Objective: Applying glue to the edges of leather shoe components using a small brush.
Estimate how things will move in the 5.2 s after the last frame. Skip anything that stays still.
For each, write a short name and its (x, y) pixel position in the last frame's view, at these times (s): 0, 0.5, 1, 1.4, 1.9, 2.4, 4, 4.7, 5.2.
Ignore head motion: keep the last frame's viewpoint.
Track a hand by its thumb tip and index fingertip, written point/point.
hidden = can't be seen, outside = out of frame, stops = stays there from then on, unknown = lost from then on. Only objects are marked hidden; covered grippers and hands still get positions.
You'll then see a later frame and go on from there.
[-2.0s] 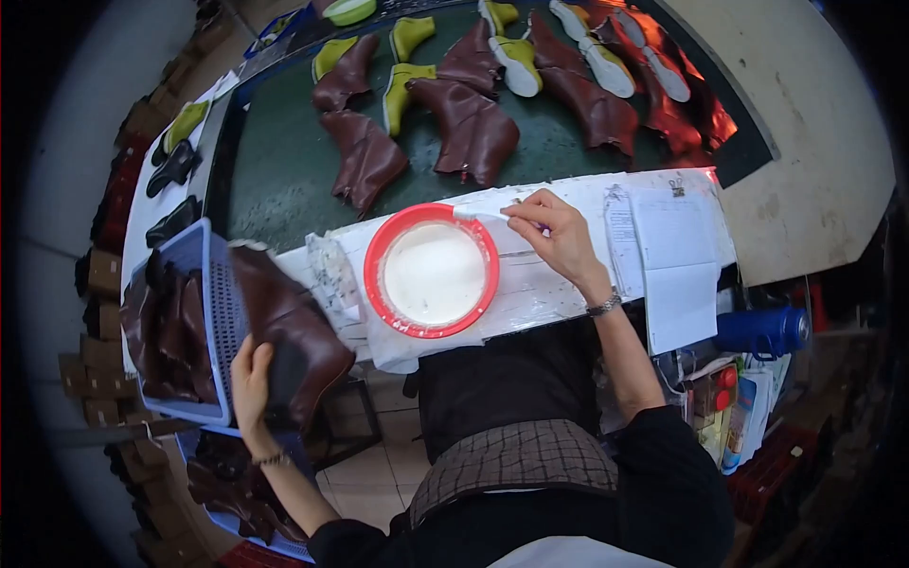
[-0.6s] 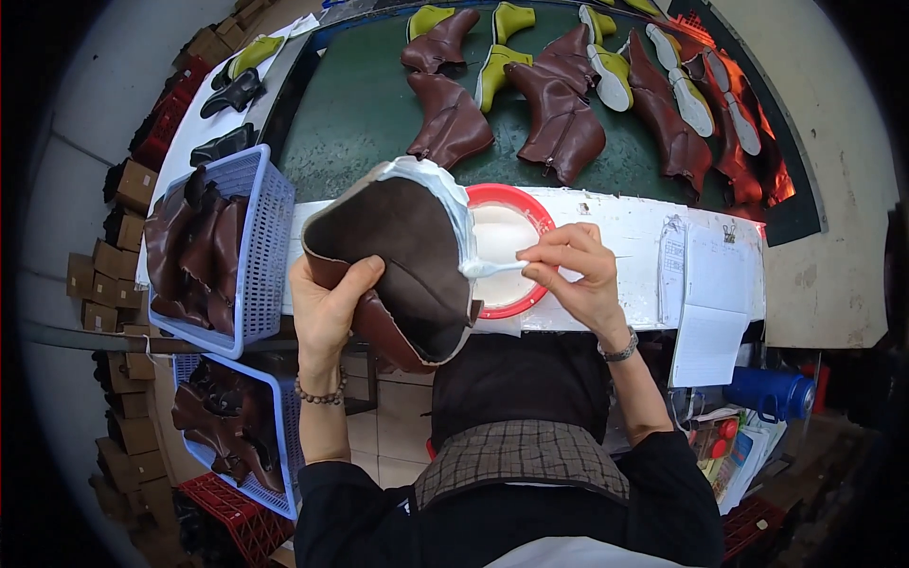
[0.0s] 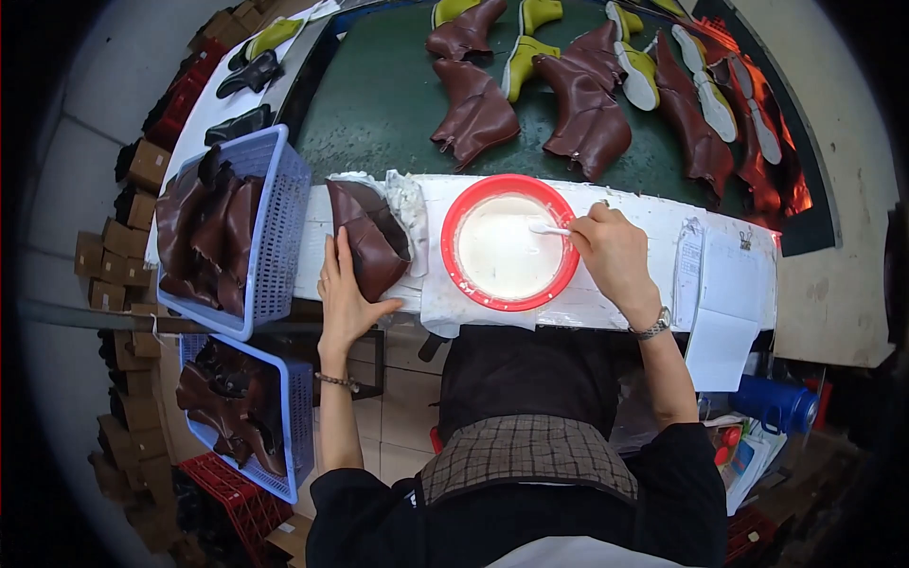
white and purple glue toothbrush: (568, 233) (542, 237) (560, 200) (525, 288) (550, 229) (556, 239) (608, 189) (586, 197) (590, 200)
brown leather boot upper: (369, 239) (402, 227) (448, 214) (429, 174) (379, 260) (390, 276) (361, 62) stops
left hand: (389, 301)/(340, 230) (387, 288)/(359, 236) (413, 285)/(373, 254) (402, 236)/(367, 209) (319, 288)/(318, 270) (338, 297)/(342, 283) (364, 84)/(360, 88) (223, 403)/(207, 406) (163, 464)/(143, 446)
right hand: (574, 235)/(575, 228) (557, 238)/(556, 227) (569, 210)/(573, 194) (541, 293)/(539, 276) (560, 231)/(568, 229) (563, 240)/(563, 226) (615, 201)/(603, 203) (599, 203)/(593, 206) (619, 200)/(606, 217)

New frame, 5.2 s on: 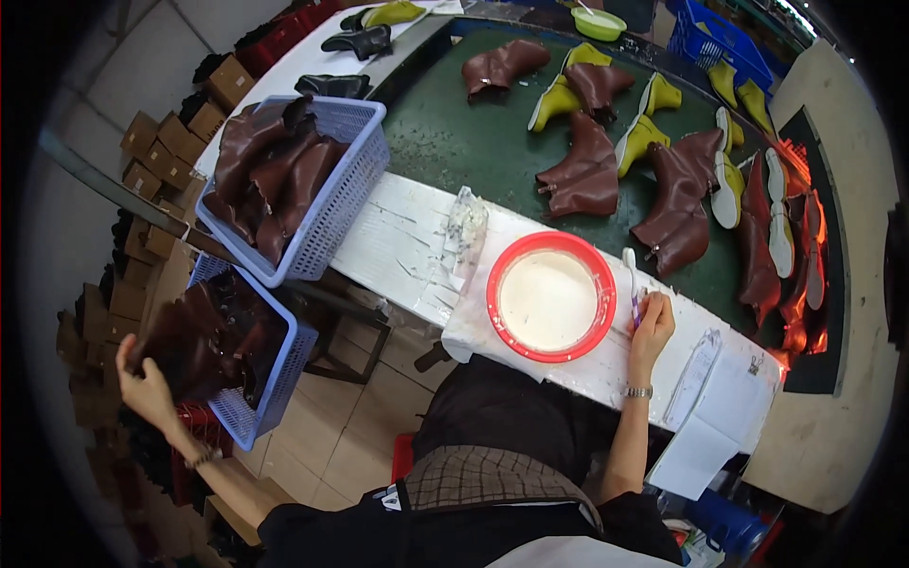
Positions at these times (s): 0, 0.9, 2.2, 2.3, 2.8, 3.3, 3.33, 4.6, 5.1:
white and purple glue toothbrush: (633, 284) (655, 285) (614, 318) (614, 318) (614, 318) (614, 318) (614, 318) (594, 314) (573, 287)
brown leather boot upper: (187, 348) (398, 239) (399, 237) (417, 231) (426, 282) (427, 277) (428, 277) (408, 232) (455, 318)
left hand: (141, 361)/(129, 336) (370, 231)/(369, 205) (347, 271)/(350, 246) (361, 253)/(367, 234) (398, 246)/(407, 232) (410, 238)/(416, 219) (411, 239)/(417, 221) (402, 211)/(394, 178) (457, 299)/(477, 263)
right hand: (659, 294)/(642, 304) (653, 301)/(647, 301) (488, 335)/(487, 308) (435, 324)/(437, 282) (422, 242)/(418, 236) (437, 237)/(433, 235) (437, 236)/(433, 234) (601, 322)/(604, 315) (584, 300)/(586, 286)

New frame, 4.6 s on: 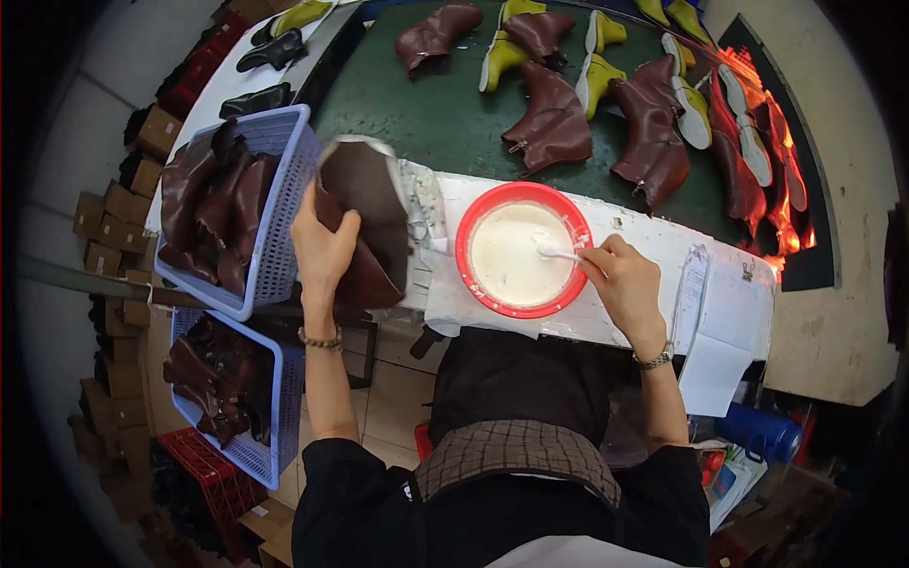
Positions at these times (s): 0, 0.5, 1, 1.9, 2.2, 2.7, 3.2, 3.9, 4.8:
white and purple glue toothbrush: (577, 257) (550, 236) (559, 235) (564, 245) (568, 233) (557, 260) (560, 253) (566, 245) (577, 247)
brown leather boot upper: (364, 227) (442, 302) (389, 233) (393, 214) (462, 234) (456, 191) (432, 162) hidden hidden
left hand: (351, 208)/(333, 176) (433, 281)/(443, 238) (383, 212)/(369, 173) (396, 296)/(364, 222) (440, 330)/(419, 261) (445, 287)/(405, 206) (438, 258)/(397, 225) unknown
right hand: (585, 263)/(587, 256) (565, 246)/(562, 231) (568, 244)/(568, 231) (576, 254)/(580, 239) (575, 243)/(580, 229) (569, 267)/(573, 249) (579, 259)/(588, 241) (581, 245)/(586, 246) (583, 254)/(582, 242)

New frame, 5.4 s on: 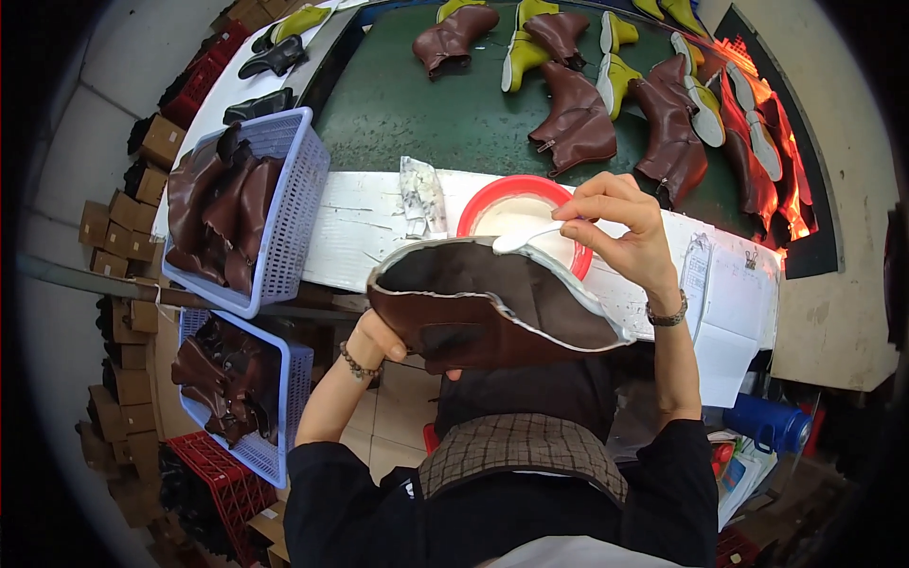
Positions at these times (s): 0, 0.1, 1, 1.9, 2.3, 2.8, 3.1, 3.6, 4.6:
white and purple glue toothbrush: (547, 229) (542, 230) (614, 254) stops
brown leather boot upper: (490, 305) (496, 310) (445, 110) (447, 121) stops
brown leather boot upper: hidden hidden (192, 196) (151, 279) (352, 301) (366, 260) (376, 256) (377, 263) (382, 260)
left hand: (397, 361)/(452, 268) (401, 360)/(471, 290) (451, 132)/(434, 95) (116, 285)/(85, 274) (273, 231)/(254, 210) (279, 292)/(272, 276) (356, 270)/(350, 254) (347, 249)/(344, 250) (355, 239)/(362, 250)
right hand: (564, 232)/(563, 216) (562, 232)/(559, 217) (630, 240)/(626, 258) (564, 248)/(565, 223) (428, 298)/(422, 255) (415, 293)/(403, 267) (373, 315)/(376, 282) (381, 248)/(380, 238) (386, 224)/(375, 224)

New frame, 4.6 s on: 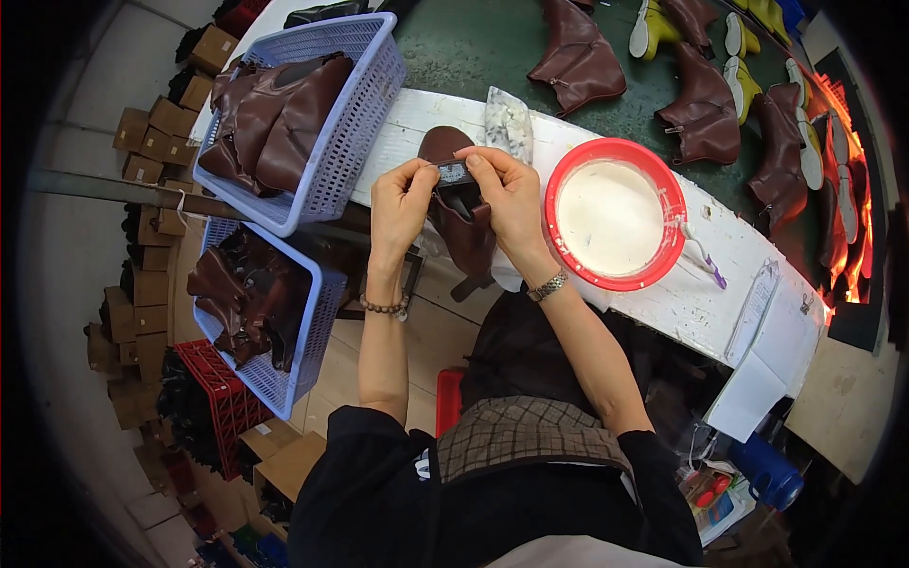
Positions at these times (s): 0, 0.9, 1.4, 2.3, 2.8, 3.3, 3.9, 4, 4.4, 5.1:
left hand: (430, 169)/(435, 183) (431, 171)/(437, 188) (433, 173)/(440, 188) (440, 180)/(446, 188) (441, 180)/(448, 189) (444, 179)/(451, 187) (445, 180)/(453, 187) stops

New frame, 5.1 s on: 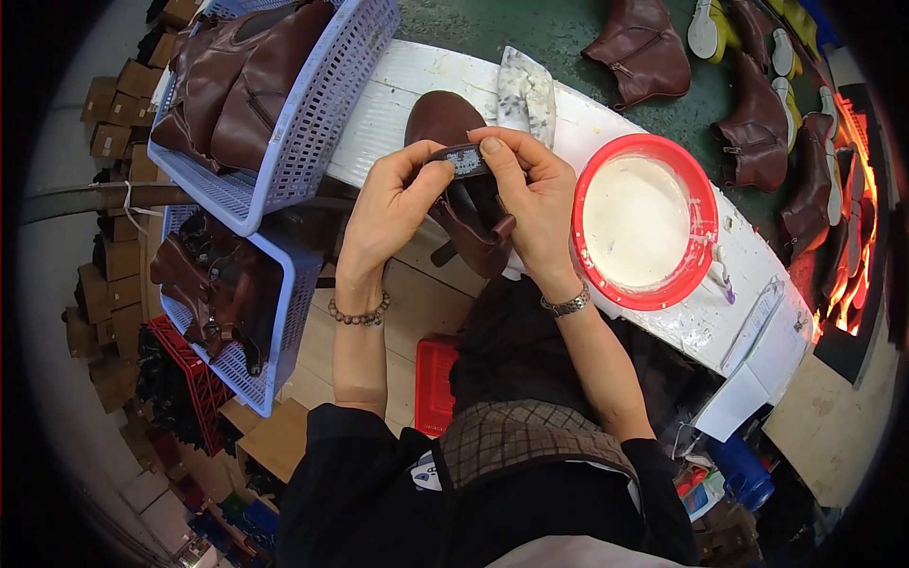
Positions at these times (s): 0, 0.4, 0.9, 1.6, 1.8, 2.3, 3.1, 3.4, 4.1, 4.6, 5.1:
white and purple glue toothbrush: (720, 271) (720, 271) (720, 271) (715, 259) (692, 243) (708, 243) (707, 232) (695, 246) (700, 241) (725, 250) (676, 325)
brown leather boot upper: (459, 180) (423, 188) (403, 189) (512, 231) (525, 253) (572, 287) (491, 146) (477, 119) (586, 153) (613, 151) (470, 42)
left hand: (447, 164)/(457, 171) (360, 185)/(366, 178) (376, 305)/(375, 178) (504, 250)/(497, 218) (515, 252)/(507, 234) (564, 275)/(564, 249) (509, 142)/(488, 67) (475, 211)/(442, 89) (508, 264)/(554, 172) (558, 297)/(579, 185) (533, 212)/(503, 151)
right hand: (488, 142)/(473, 136) (480, 179)/(496, 134) (453, 331)/(445, 292) (713, 284)/(726, 262) (698, 254)/(704, 240) (712, 258)/(724, 241) (705, 239)/(713, 232) (696, 256)/(704, 258) (712, 257)/(719, 241) (726, 260)/(740, 246) (677, 330)/(694, 314)

